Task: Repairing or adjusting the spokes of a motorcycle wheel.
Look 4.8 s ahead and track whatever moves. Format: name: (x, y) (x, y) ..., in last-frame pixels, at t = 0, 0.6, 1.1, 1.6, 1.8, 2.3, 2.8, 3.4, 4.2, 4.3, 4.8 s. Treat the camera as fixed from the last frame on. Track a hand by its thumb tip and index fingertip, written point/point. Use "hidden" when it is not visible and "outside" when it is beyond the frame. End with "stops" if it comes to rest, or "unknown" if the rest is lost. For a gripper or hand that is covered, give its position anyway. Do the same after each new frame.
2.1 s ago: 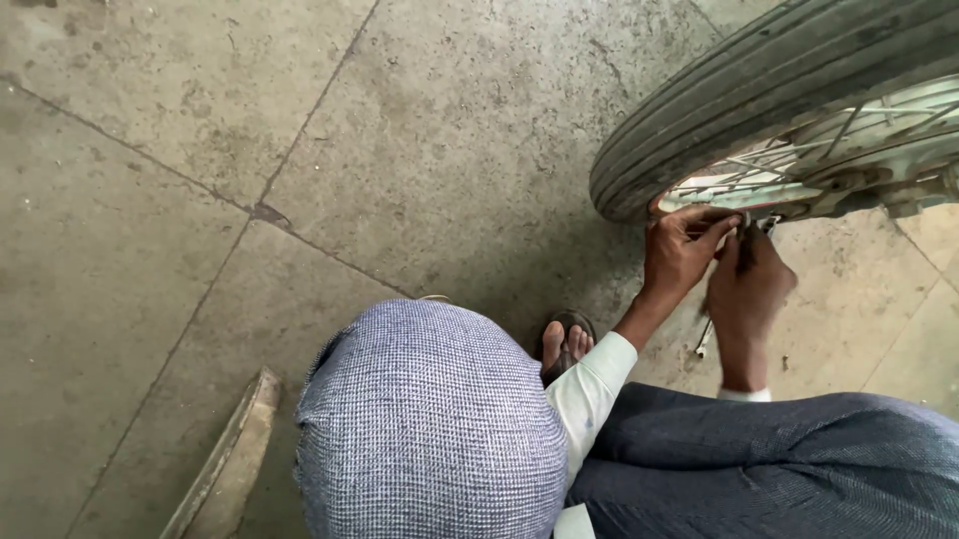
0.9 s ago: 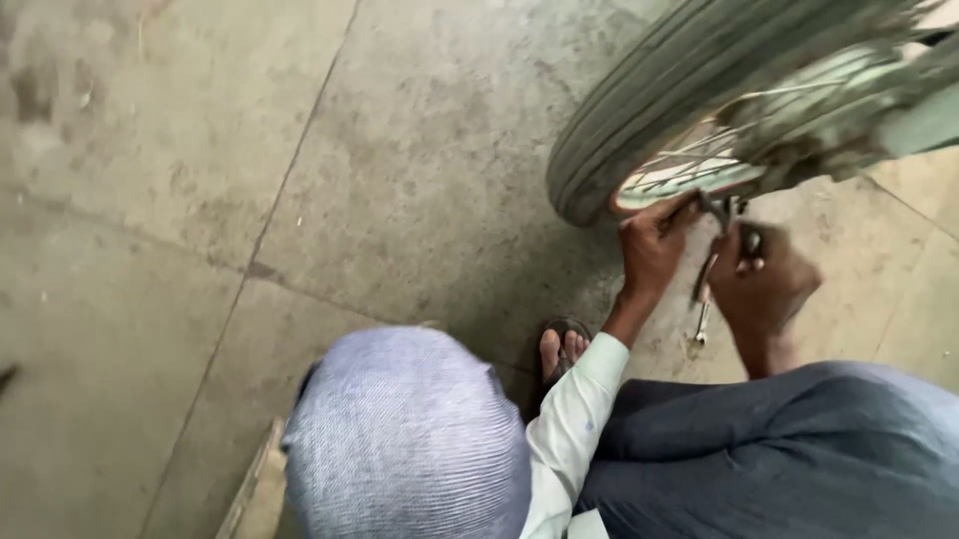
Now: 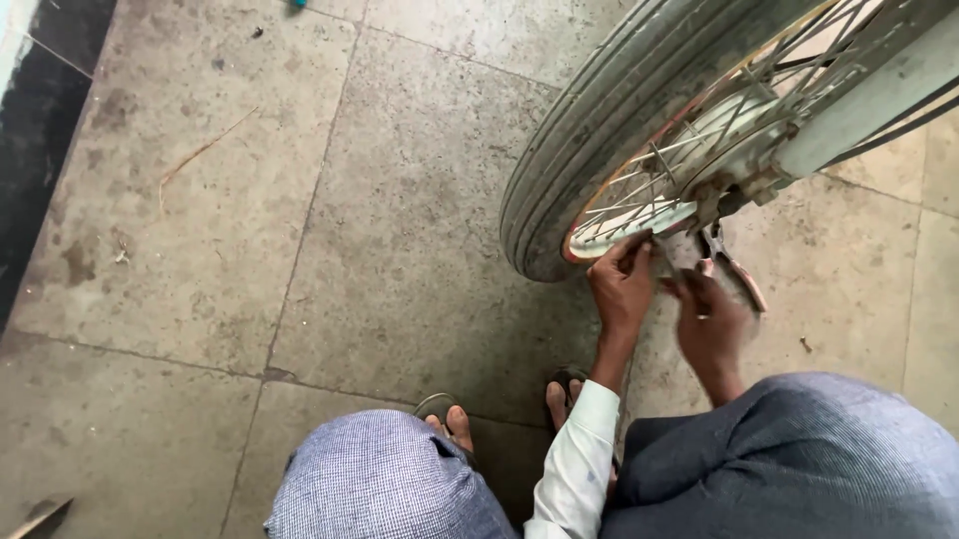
metal spanner: (676, 273) (654, 257) (656, 257) (680, 279) (675, 244) (672, 251) (671, 289) (645, 268) (649, 258) (652, 256) (683, 293)
left hand: (645, 242)/(647, 229) (658, 250)/(649, 230) (649, 246)/(647, 231) (650, 243)/(648, 239) (649, 246)/(648, 241) (647, 249)/(646, 236) (645, 249)/(645, 238) (643, 250)/(641, 236) (644, 249)/(642, 236) (644, 249)/(644, 238) (651, 254)/(655, 250)
right hand: (682, 281)/(684, 266) (642, 258)/(650, 239) (643, 258)/(654, 228) (682, 291)/(688, 272) (672, 240)/(679, 236) (669, 245)/(682, 243) (669, 304)/(685, 303) (628, 270)/(638, 262) (646, 271)/(654, 240) (644, 274)/(655, 245) (681, 305)/(685, 279)

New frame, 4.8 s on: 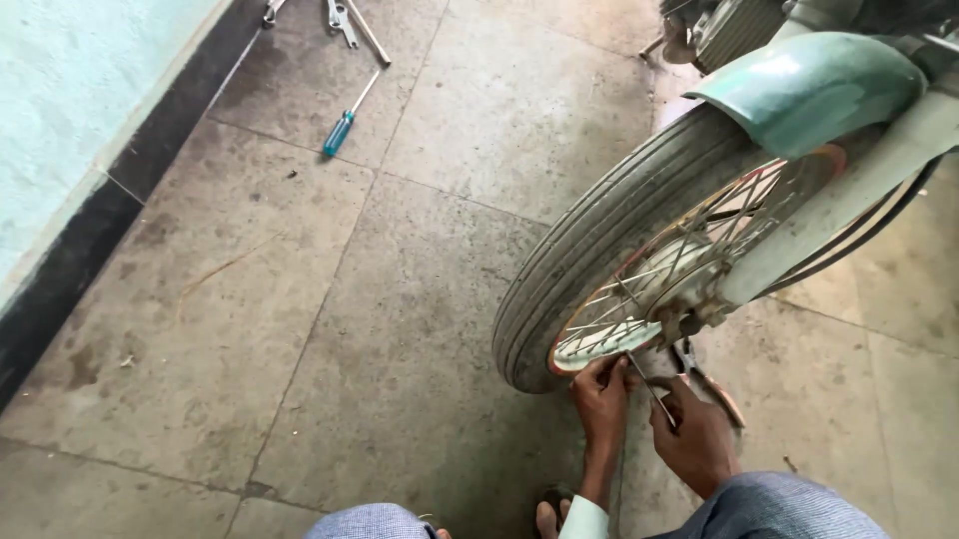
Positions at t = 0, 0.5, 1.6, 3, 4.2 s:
metal spanner: (653, 392) (645, 352) (658, 383) (664, 363) (677, 335)
left hand: (623, 358)/(627, 355) (628, 374)/(625, 363) (651, 362)/(645, 346) (647, 360)/(648, 344) (666, 361)/(664, 349)
right hand: (653, 403)/(653, 380) (639, 342)/(646, 343) (647, 389)/(656, 370) (644, 366)/(653, 344) (667, 317)/(679, 325)

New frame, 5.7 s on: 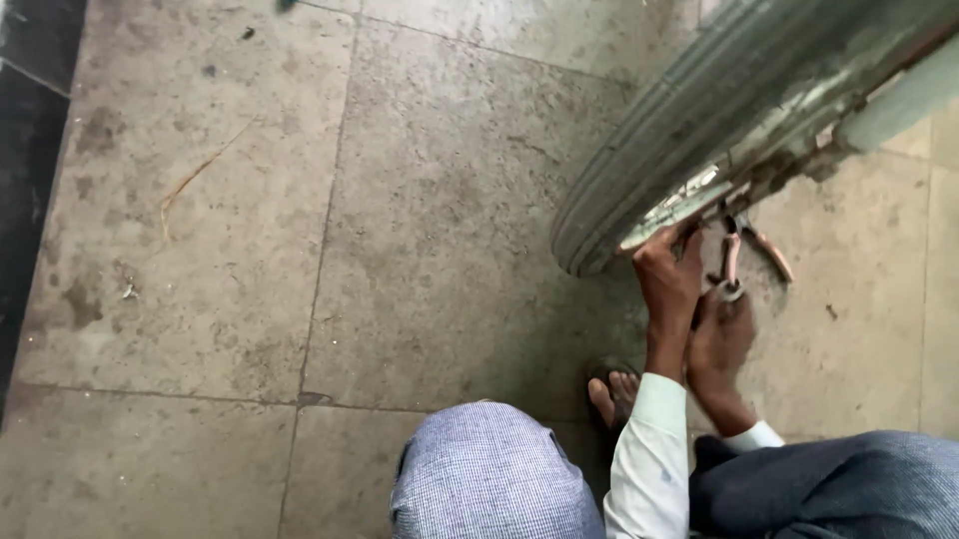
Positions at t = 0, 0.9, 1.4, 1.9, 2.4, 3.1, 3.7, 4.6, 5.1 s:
metal spanner: (701, 273) (669, 225) (686, 232) (701, 248) (654, 213) (695, 266) (686, 235) (689, 232) (718, 242)
left hand: (699, 230)/(689, 217) (660, 234)/(653, 220) (667, 228)/(659, 214) (663, 222)/(662, 213) (653, 221)/(653, 210) (658, 229)/(658, 216) (675, 227)/(673, 214) (680, 225)/(675, 217) (681, 222)/(681, 221)
right hand: (715, 285)/(713, 282) (650, 232)/(660, 210) (672, 231)/(679, 232) (701, 261)/(711, 243) (653, 178)/(662, 170) (692, 268)/(706, 265) (680, 239)/(691, 229) (678, 233)/(684, 238) (709, 218)/(714, 221)

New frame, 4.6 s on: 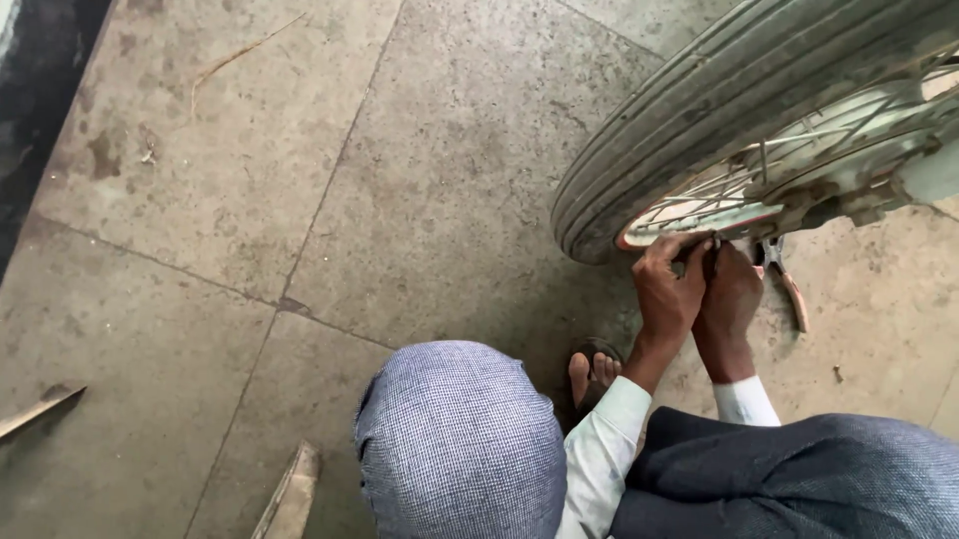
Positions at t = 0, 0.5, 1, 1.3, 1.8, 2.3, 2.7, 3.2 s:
metal spanner: (713, 255) (739, 266) (727, 228) (731, 273) (703, 257) (710, 253) (714, 257) (719, 247)
right hand: (702, 253)/(707, 259) (736, 238)/(742, 243) (732, 212)/(742, 217) (737, 284)/(750, 284) (686, 274)/(706, 261) (689, 260)/(712, 230) (703, 255)/(712, 226) (694, 248)/(705, 231)

